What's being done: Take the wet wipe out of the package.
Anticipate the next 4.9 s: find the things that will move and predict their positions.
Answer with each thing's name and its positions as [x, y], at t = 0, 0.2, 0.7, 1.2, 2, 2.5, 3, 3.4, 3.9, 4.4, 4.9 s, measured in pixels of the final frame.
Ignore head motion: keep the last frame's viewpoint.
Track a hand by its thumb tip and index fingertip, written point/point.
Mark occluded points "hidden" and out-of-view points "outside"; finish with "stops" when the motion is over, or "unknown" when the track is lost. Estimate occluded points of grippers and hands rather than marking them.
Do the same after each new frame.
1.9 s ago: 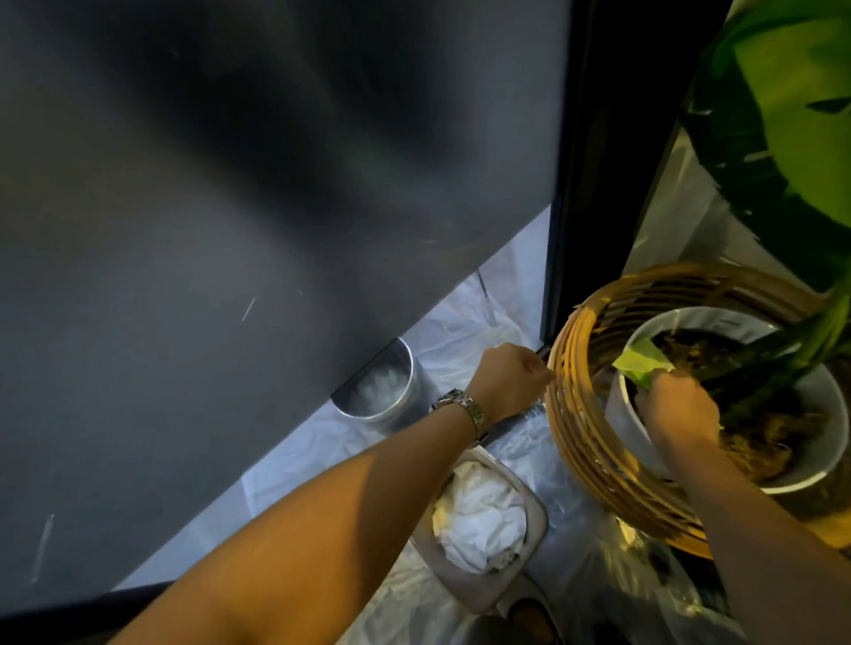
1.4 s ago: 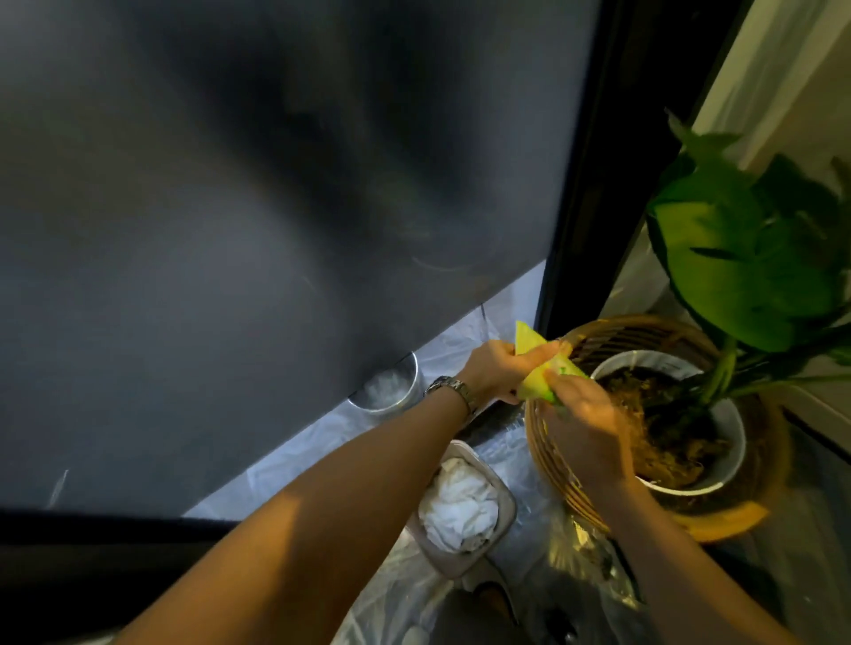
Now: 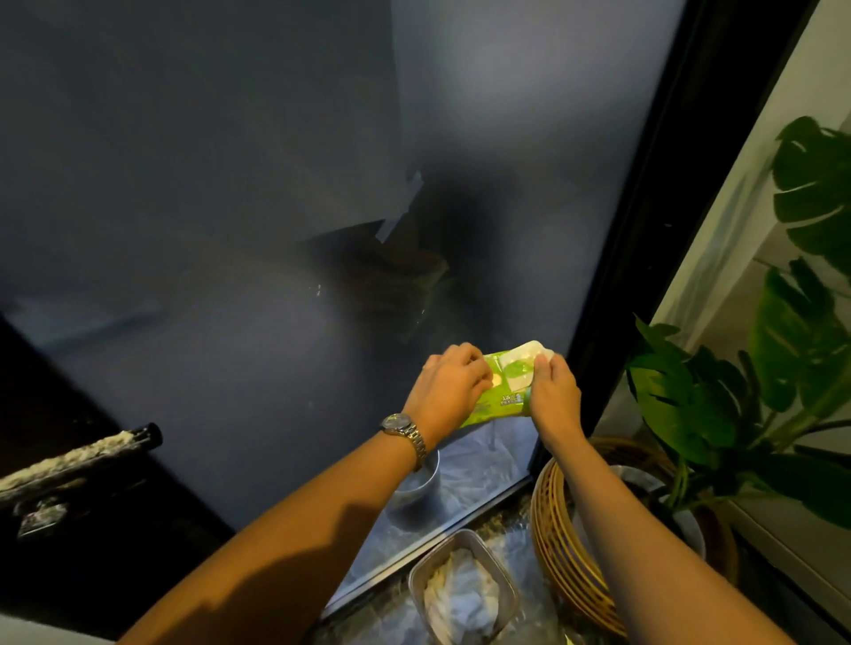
green wet wipes package: [503, 386] [501, 385] [503, 386] [515, 372] [538, 372] [549, 363] [572, 380] [572, 417] [597, 497] [605, 526] [596, 539]
white wet wipe: hidden hidden hidden hidden [482, 435] [494, 434] [504, 442] [501, 471] [495, 457] [513, 466] [486, 438]
left hand: [489, 375]/[487, 368] [490, 372]/[484, 364] [494, 371]/[487, 364] [490, 346]/[489, 355] [489, 347]/[505, 374] [505, 342]/[517, 351] [538, 348]/[543, 367] [531, 386]/[525, 406] [505, 421]/[505, 419] [514, 443]/[512, 441] [495, 404]/[498, 400]
right hand: [545, 353]/[529, 365] [542, 347]/[529, 362] [542, 347]/[528, 365] [548, 340]/[535, 354] [597, 349]/[585, 364] [549, 347]/[536, 347] [543, 384]/[583, 388] [576, 434]/[573, 433] [605, 520]/[608, 527] [593, 543]/[592, 548] [490, 415]/[481, 411]

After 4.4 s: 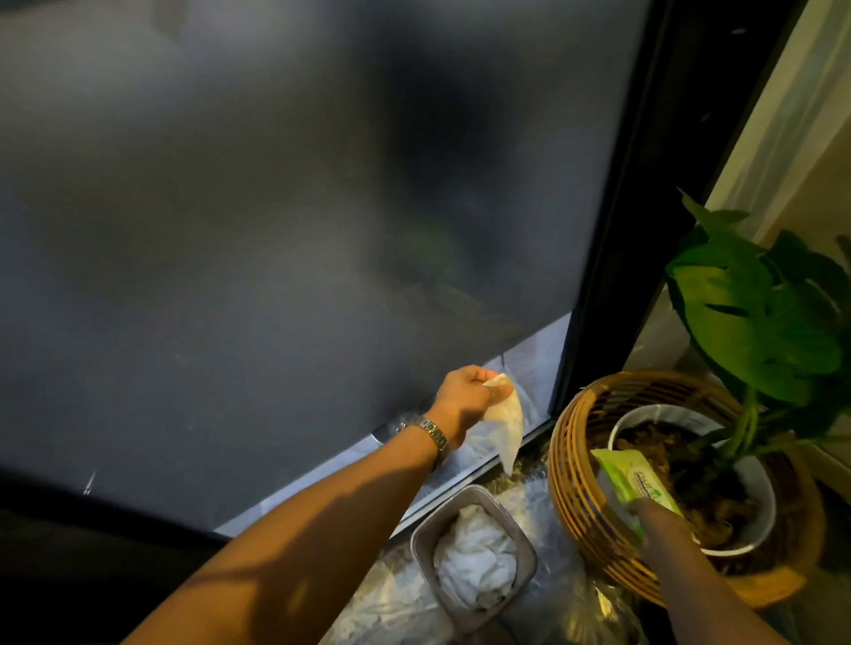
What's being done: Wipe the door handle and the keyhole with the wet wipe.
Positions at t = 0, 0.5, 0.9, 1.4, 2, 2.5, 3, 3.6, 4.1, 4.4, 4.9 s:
green wet wipes package: [638, 489] [624, 522] [624, 522] [624, 522] hidden hidden hidden hidden hidden hidden hidden
white wet wipe: [505, 419] [445, 388] [311, 322] outside outside outside outside hidden hidden hidden outside
left hand: [507, 387]/[502, 385] [457, 335]/[464, 329] [282, 240]/[279, 282] outside outside unknown
right hand: [623, 506]/[621, 512] [444, 352]/[436, 348] [282, 266]/[307, 289] outside outside outside unknown

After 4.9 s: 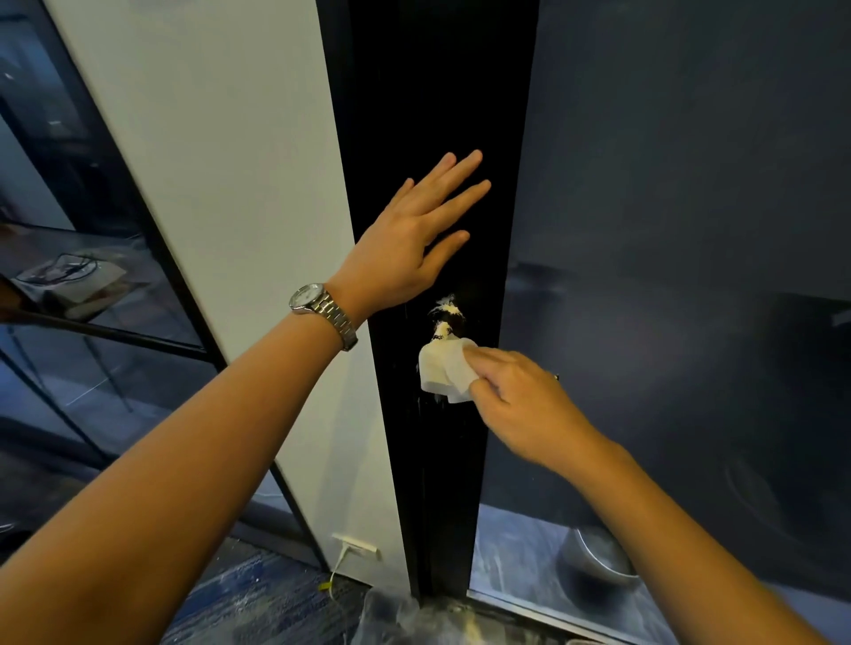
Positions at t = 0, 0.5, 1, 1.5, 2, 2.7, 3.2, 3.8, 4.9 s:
white wet wipe: [448, 368] [453, 365] [443, 385] [445, 386] [464, 337] [450, 322] [466, 315] [479, 312] [428, 358]
left hand: [463, 227]/[480, 175] [479, 207]/[489, 147] [492, 223]/[494, 155] [488, 222]/[496, 160] [492, 224]/[499, 160] [478, 210]/[498, 158] stops
right hand: [475, 368]/[457, 361] [461, 359]/[461, 356] [443, 373]/[439, 341] [453, 370]/[439, 361] [485, 297]/[475, 300] [408, 353]/[429, 318] [408, 343]/[429, 308] [415, 338]/[448, 311] [421, 369]/[419, 370]

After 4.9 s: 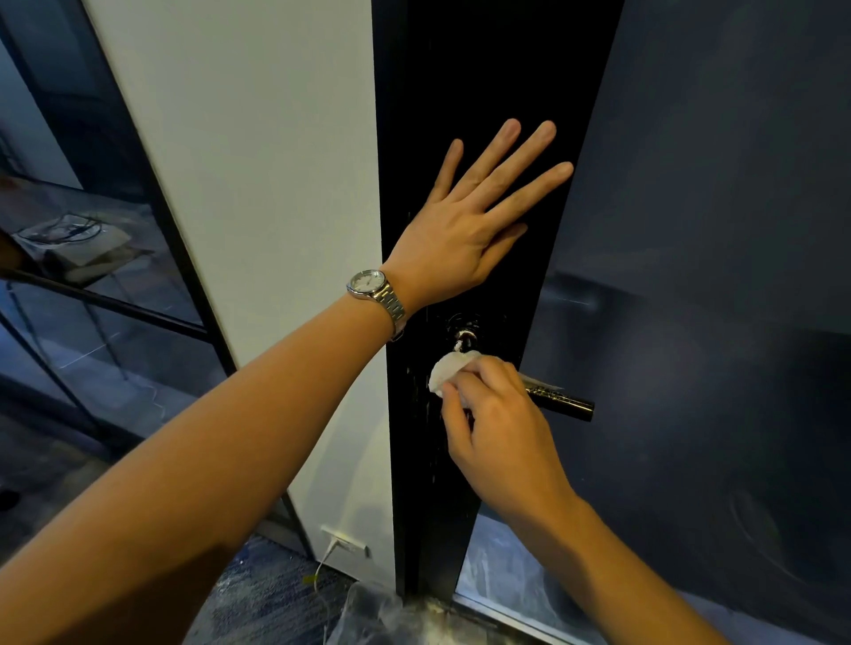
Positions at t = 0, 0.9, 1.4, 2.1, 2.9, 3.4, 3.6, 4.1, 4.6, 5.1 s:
white wet wipe: [452, 371] [498, 413] [519, 412] [553, 456] [536, 456] [515, 432] [544, 466] [513, 426] [534, 406] [545, 436]
right hand: [445, 385]/[440, 383] [478, 394]/[494, 374] [501, 383]/[495, 381] [554, 382]/[540, 395] [550, 370]/[529, 399] [531, 390]/[518, 391] [551, 382]/[533, 388] [534, 396]/[524, 379] [551, 426]/[573, 378] [528, 375]/[529, 402]

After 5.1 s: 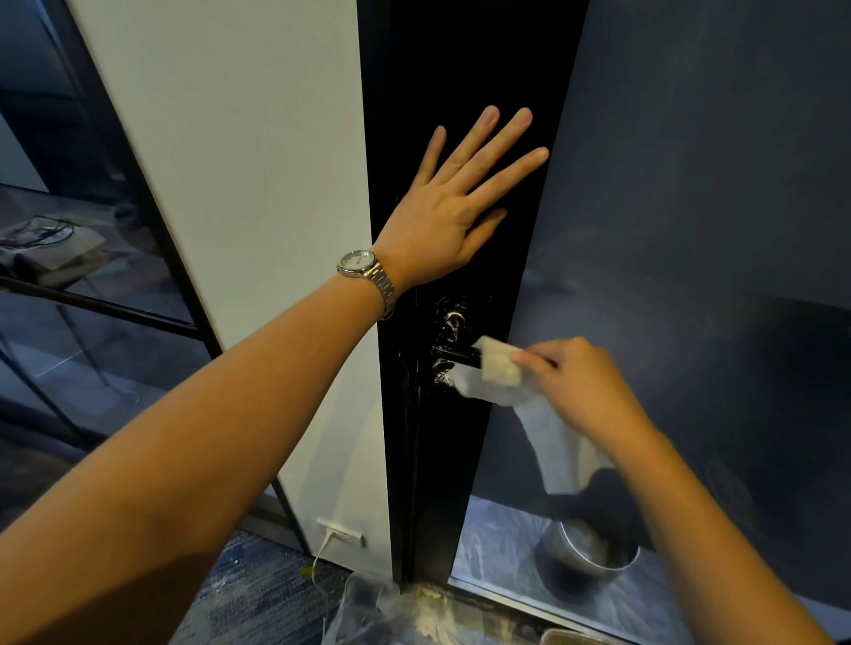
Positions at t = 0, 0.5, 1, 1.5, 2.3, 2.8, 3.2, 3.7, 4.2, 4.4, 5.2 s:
white wet wipe: [532, 406] [537, 391] [508, 312] [455, 284] [474, 313] [470, 331] [455, 349] [431, 370] [448, 367] [449, 356] [472, 329]
left hand: [499, 202]/[531, 143] [499, 204]/[530, 146] [492, 227]/[507, 189] [463, 223]/[457, 213] [464, 298]/[468, 291] [470, 308]/[466, 305] [465, 302]/[454, 320] [460, 327]/[453, 333] [457, 311]/[455, 305] [465, 302]/[462, 303] [456, 299]/[459, 287]
right hand: [514, 350]/[516, 375] [559, 358]/[547, 356] [508, 271]/[511, 268] [510, 290]/[499, 297] [498, 336]/[513, 378] stops

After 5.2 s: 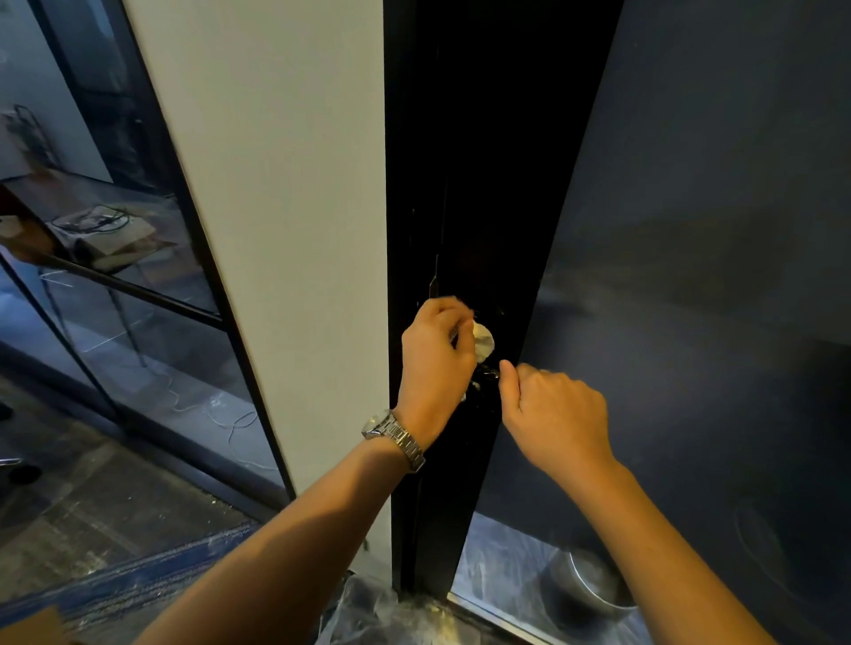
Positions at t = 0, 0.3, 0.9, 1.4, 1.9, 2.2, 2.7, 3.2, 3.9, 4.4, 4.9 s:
white wet wipe: [480, 344] [450, 330] [496, 345] [461, 326] [465, 308] [470, 304] [446, 312] [477, 310] [482, 342] [432, 402] [480, 337]
left hand: [467, 313]/[471, 301] [496, 332]/[501, 327] [494, 321]/[495, 320] [447, 311]/[455, 317] [451, 307]/[453, 298] [454, 298]/[459, 310] [438, 316]/[443, 327] [458, 306]/[460, 294] [477, 331]/[474, 341] [467, 341]/[471, 338] [478, 315]/[484, 310]

